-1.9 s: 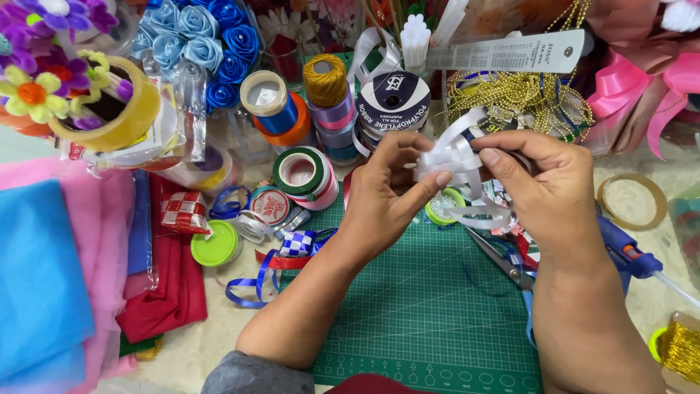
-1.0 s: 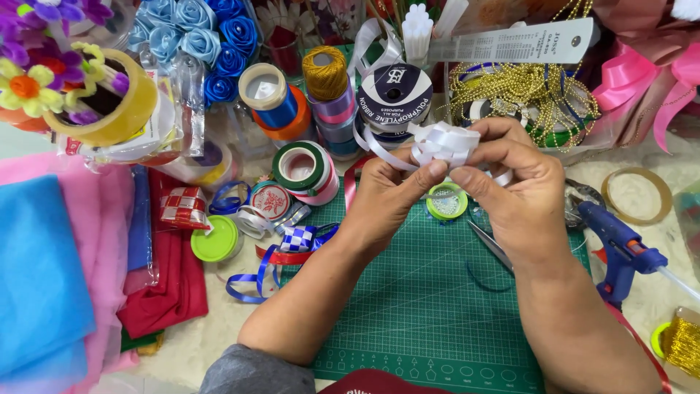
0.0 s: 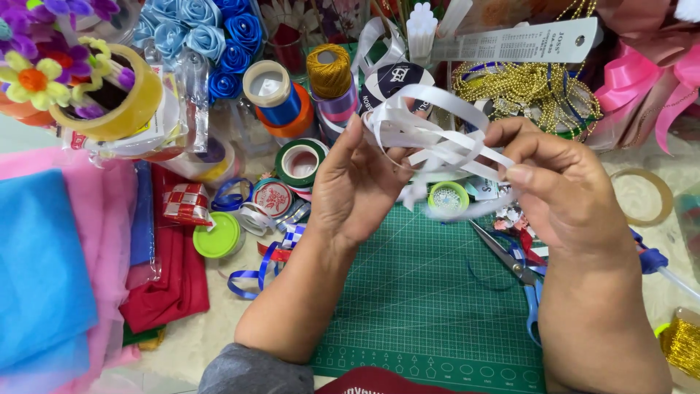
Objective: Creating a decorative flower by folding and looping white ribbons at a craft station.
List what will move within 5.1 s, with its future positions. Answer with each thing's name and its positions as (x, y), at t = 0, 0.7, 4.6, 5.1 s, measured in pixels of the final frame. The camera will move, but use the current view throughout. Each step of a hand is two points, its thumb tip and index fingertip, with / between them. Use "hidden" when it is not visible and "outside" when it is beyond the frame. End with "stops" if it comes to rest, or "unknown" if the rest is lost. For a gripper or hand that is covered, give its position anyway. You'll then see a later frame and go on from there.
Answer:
white satin ribbon strip: (448, 148) (446, 133) hidden hidden
blue and white checkered woven ribbon ornament: (293, 235) (293, 235) (307, 238) (348, 312)
small solid blue woven ribbon ornament: hidden hidden (340, 223) (377, 267)
left hand: (358, 119)/(389, 109) (400, 132)/(418, 126) (324, 235)/(306, 217) (362, 299)/(363, 277)
right hand: (514, 174)/(505, 180) (474, 162)/(479, 155) unknown

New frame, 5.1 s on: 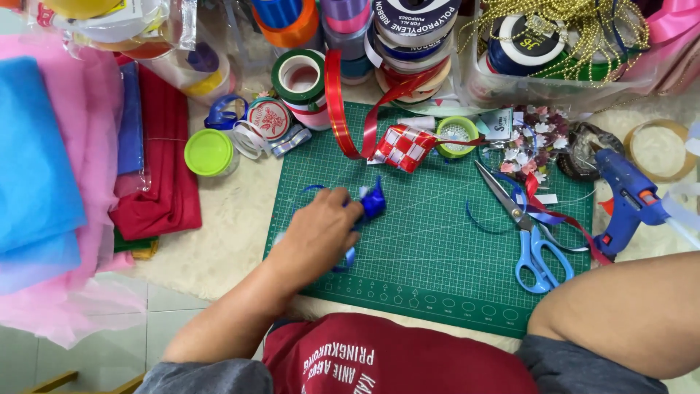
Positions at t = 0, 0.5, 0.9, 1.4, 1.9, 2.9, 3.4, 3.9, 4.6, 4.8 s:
white satin ribbon strip: hidden hidden (487, 70) (495, 57) (499, 30) (498, 66) (517, 150) (461, 116) (491, 193) (491, 166)
white satin ribbon strip: hidden hidden (490, 89) (501, 70) (520, 46) (511, 74) (551, 129) (647, 98) (523, 178) (523, 170)
blue and white checkered woven ribbon ornament: (339, 243) (374, 210) (404, 182) stops
small solid blue woven ribbon ornament: (373, 202) (449, 183) stops
left hand: (354, 233)/(357, 211) (453, 170)/(446, 122) (487, 105)/(495, 25) (479, 91)/(483, 44) (415, 21)/outside (462, 92)/(489, 44) (463, 162)/(466, 145) (235, 25)/(260, 28) (504, 243)/(527, 143) (498, 208)/(512, 153)

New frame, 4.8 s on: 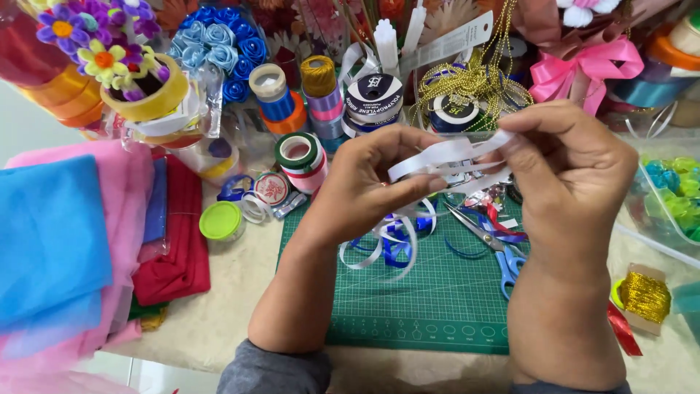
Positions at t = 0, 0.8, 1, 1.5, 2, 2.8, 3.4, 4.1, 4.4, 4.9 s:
white satin ribbon strip: (432, 161) (374, 96) (383, 91) (379, 144) (396, 131) (377, 136) (457, 157) (399, 105) (362, 132) (516, 221)
white satin ribbon strip: (459, 170) (407, 93) (445, 92) (395, 203) (448, 205) (445, 231) (447, 237) stops
left hand: (442, 184)/(442, 150) (264, 88)/(268, 79) (251, 91)/(254, 72) (353, 125)/(354, 82) (317, 110)/(307, 76) (315, 118)/(303, 93) (434, 168)/(437, 114) (338, 100)/(368, 86) (289, 89)/(317, 61) (425, 171)/(448, 177)
right hand: (500, 126)/(504, 122) (672, 85)/(673, 92) (676, 86)/(676, 99) (532, 140)/(544, 101) (464, 145)/(459, 126) (475, 196)/(494, 98) (504, 136)/(494, 125) (473, 126)/(468, 116) (417, 172)/(410, 172) (488, 168)/(458, 151)

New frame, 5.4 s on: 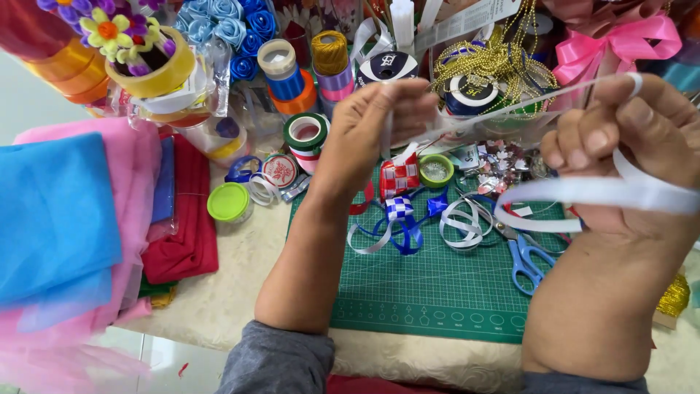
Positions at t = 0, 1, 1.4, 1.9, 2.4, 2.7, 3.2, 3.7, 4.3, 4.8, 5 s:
white satin ribbon strip: (536, 101) (468, 181) (447, 207) (510, 164) (449, 122) (431, 143) (422, 106) (511, 127) (434, 131) (462, 125) (481, 129)
left hand: (394, 89)/(423, 88) (335, 69)/(365, 56) (344, 71)/(374, 56) (442, 171)/(455, 190) (427, 130)/(460, 159) (424, 118)/(467, 153) (350, 80)/(377, 62) (444, 146)/(463, 165) (390, 86)/(418, 90) (422, 99)/(453, 114) (449, 119)/(479, 148)
right hand: (629, 112)/(602, 92) (594, 270)/(554, 269) (516, 306)/(483, 297) (657, 169)/(637, 142) (571, 88)/(579, 51) (453, 150)/(454, 104) (463, 126)/(458, 110) (589, 149)/(560, 100) (624, 68)/(600, 52) (487, 127)/(486, 111) (521, 97)/(500, 84)

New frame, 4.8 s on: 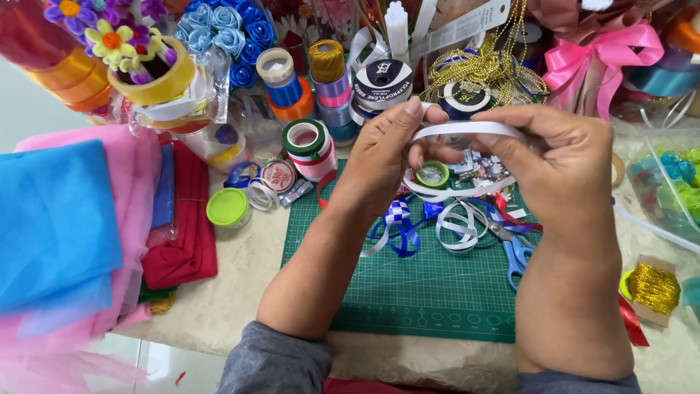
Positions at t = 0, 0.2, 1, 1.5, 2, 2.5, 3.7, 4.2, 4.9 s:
white satin ribbon strip: (454, 129) (472, 132) (453, 134) (415, 108) (396, 119) (432, 99) (445, 112) (448, 111) (454, 117)
left hand: (416, 105)/(446, 119) (441, 123)/(471, 151) (444, 140)/(473, 163) (415, 106)/(455, 94) (386, 99)/(421, 78) (438, 118)/(476, 103) (436, 120)/(480, 96) (443, 125)/(476, 108) (448, 135)/(487, 103)
right hand: (477, 131)/(477, 116) (508, 102)/(489, 90) (483, 135)/(475, 91) (420, 152)/(435, 146) (423, 167)/(422, 164) (441, 132)/(449, 116) (453, 142)/(448, 144) (447, 136)/(445, 121) (445, 145)/(444, 142)

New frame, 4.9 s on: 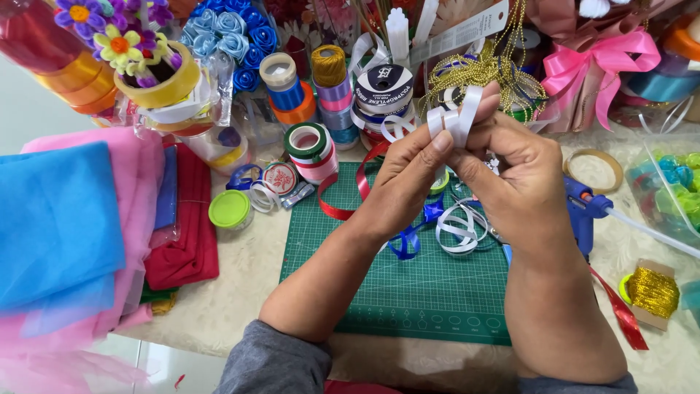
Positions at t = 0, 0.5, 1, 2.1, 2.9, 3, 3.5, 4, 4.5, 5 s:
white satin ribbon strip: (455, 120) (441, 118) (441, 113) (438, 115) (354, 121) (352, 118) (404, 114) (437, 137) (324, 100) (346, 100)
white satin ribbon strip: (462, 229) (462, 229) (462, 229) (462, 229) (459, 229) (463, 225) (443, 134) (468, 121) (497, 99) (462, 146)
left hand: (449, 137)/(487, 107) (439, 130)/(469, 114) (441, 125)/(472, 116) (449, 132)/(474, 111) (338, 101)/(370, 102) (336, 103)/(369, 104) (409, 129)/(433, 136) (444, 151)/(463, 165) (314, 106)/(335, 116) (345, 116)/(367, 127)
right hand: (446, 147)/(445, 145) (442, 153)/(449, 159) (449, 141)/(451, 145) (442, 134)/(452, 148) (462, 242)/(490, 243) (461, 225)/(467, 224) (446, 122)/(428, 116) (486, 132)/(463, 116) (672, 92)/(650, 79) (575, 112)/(572, 92)

